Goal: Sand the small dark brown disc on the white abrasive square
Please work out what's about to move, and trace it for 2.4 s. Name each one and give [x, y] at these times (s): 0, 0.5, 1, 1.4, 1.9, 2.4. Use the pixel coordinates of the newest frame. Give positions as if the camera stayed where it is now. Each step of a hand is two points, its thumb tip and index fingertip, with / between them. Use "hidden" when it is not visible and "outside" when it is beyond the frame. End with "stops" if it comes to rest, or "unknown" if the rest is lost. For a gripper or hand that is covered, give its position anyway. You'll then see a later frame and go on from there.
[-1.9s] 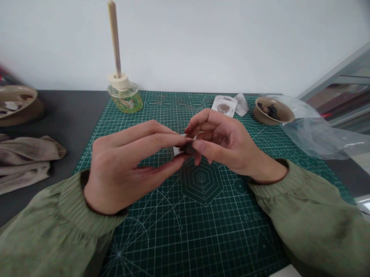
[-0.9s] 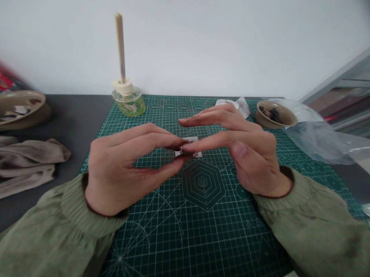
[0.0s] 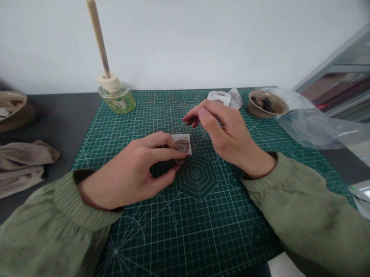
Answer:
small dark brown disc: [180, 162] [185, 169] [188, 162] [182, 166] [174, 130] [176, 138]
left hand: [177, 163]/[192, 163] [185, 172]/[191, 172] [184, 165]/[191, 164] [184, 165]/[192, 168] [187, 139]/[174, 125] [195, 151]/[173, 131]
right hand: [189, 108]/[184, 126] [192, 107]/[185, 130] [192, 107]/[185, 132] [193, 106]/[186, 130] [171, 144]/[178, 130] [179, 142]/[179, 135]

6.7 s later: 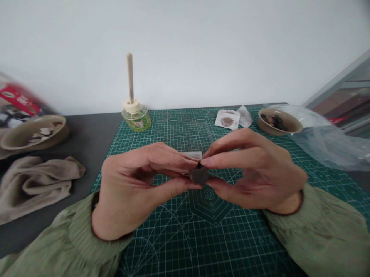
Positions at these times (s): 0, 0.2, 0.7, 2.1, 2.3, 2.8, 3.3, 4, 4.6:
small dark brown disc: [199, 175] [199, 175] [199, 174] [194, 163] [194, 162] [192, 160] [195, 167] [202, 143] [199, 157]
left hand: [207, 181]/[201, 175] [206, 183]/[200, 175] [207, 181]/[196, 172] [206, 174]/[189, 162] [208, 173]/[190, 161] [203, 170]/[185, 157] [202, 176]/[193, 163] [186, 152]/[183, 141] [186, 171]/[188, 159]
right hand: [201, 173]/[200, 167] [202, 171]/[198, 165] [196, 171]/[200, 165] [197, 165]/[193, 162] [196, 165]/[193, 162] [194, 165]/[190, 158] [193, 171]/[191, 170] [199, 152]/[201, 147] [198, 164]/[199, 160]

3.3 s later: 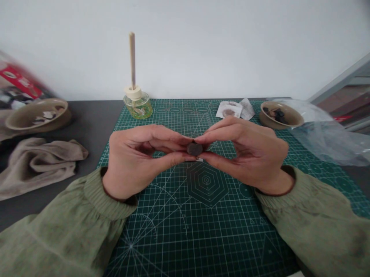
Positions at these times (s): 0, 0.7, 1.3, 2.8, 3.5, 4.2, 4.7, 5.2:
small dark brown disc: [195, 149] [202, 130] [199, 145] [194, 151] [195, 149] [193, 150] [197, 152] [192, 150]
left hand: [201, 158]/[194, 144] [187, 138]/[184, 128] [186, 158]/[188, 148] [188, 157]/[190, 151] stops
right hand: [193, 154]/[191, 151] [199, 139]/[202, 133] [198, 152]/[199, 147] [192, 153]/[194, 154] [193, 152]/[195, 151] [192, 151]/[194, 152] [194, 153]/[196, 154] [193, 151]/[195, 152]

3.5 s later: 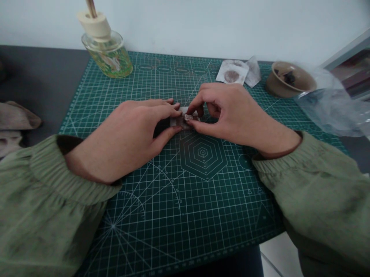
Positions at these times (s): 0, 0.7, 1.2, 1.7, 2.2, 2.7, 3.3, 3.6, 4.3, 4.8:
small dark brown disc: [188, 118] [186, 119] [192, 122] [185, 119] [192, 121] [183, 124] [184, 125] [192, 102] [193, 104] [194, 105]
left hand: [181, 129]/[185, 120] [178, 122]/[184, 120] [178, 126]/[184, 123] [179, 125]/[185, 120] [177, 128]/[186, 122] [179, 129]/[186, 121] [176, 130]/[186, 123] [180, 123]/[187, 108] [187, 111]/[187, 107] [188, 108]/[189, 103]
right hand: [187, 122]/[190, 120] [185, 121]/[187, 121] [187, 123]/[190, 124] [187, 121]/[189, 122] [188, 124]/[190, 124] [189, 124]/[189, 126] [188, 126]/[187, 126] [185, 118]/[193, 101] [194, 140]/[193, 97] [195, 136]/[199, 96]

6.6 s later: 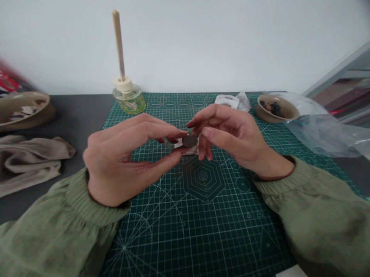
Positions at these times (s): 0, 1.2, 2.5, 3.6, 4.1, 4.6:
left hand: [182, 141]/[189, 146] [187, 145]/[192, 148] [186, 139]/[185, 137] [183, 152]/[187, 145] [180, 150]/[188, 147] [180, 149]/[186, 146]
right hand: [190, 141]/[191, 127] [183, 148]/[197, 148] [180, 162]/[192, 132] [188, 148]/[189, 146] [187, 149]/[188, 147] [189, 148]/[191, 147]

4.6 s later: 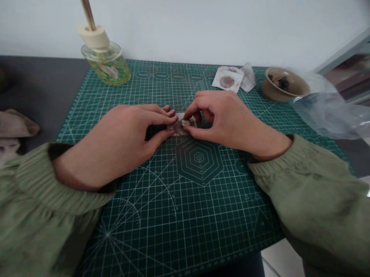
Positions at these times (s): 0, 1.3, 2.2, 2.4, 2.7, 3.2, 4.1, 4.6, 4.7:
small dark brown disc: [186, 123] [179, 131] [186, 93] [194, 98] [188, 109] [185, 114] [184, 117] stops
left hand: [171, 128]/[178, 126] [170, 131]/[176, 122] [180, 113]/[181, 87] [194, 122]/[185, 98] [190, 109]/[186, 107] [186, 116]/[181, 117] [183, 120]/[179, 116] [184, 122]/[185, 116] [183, 122]/[184, 116]
right hand: [182, 128]/[184, 127] [183, 130]/[182, 130] [183, 126]/[189, 91] [190, 133]/[196, 95] [185, 141]/[190, 103] [212, 85]/[197, 104] [215, 109]/[184, 136] [225, 117]/[186, 145] [219, 115]/[187, 142]

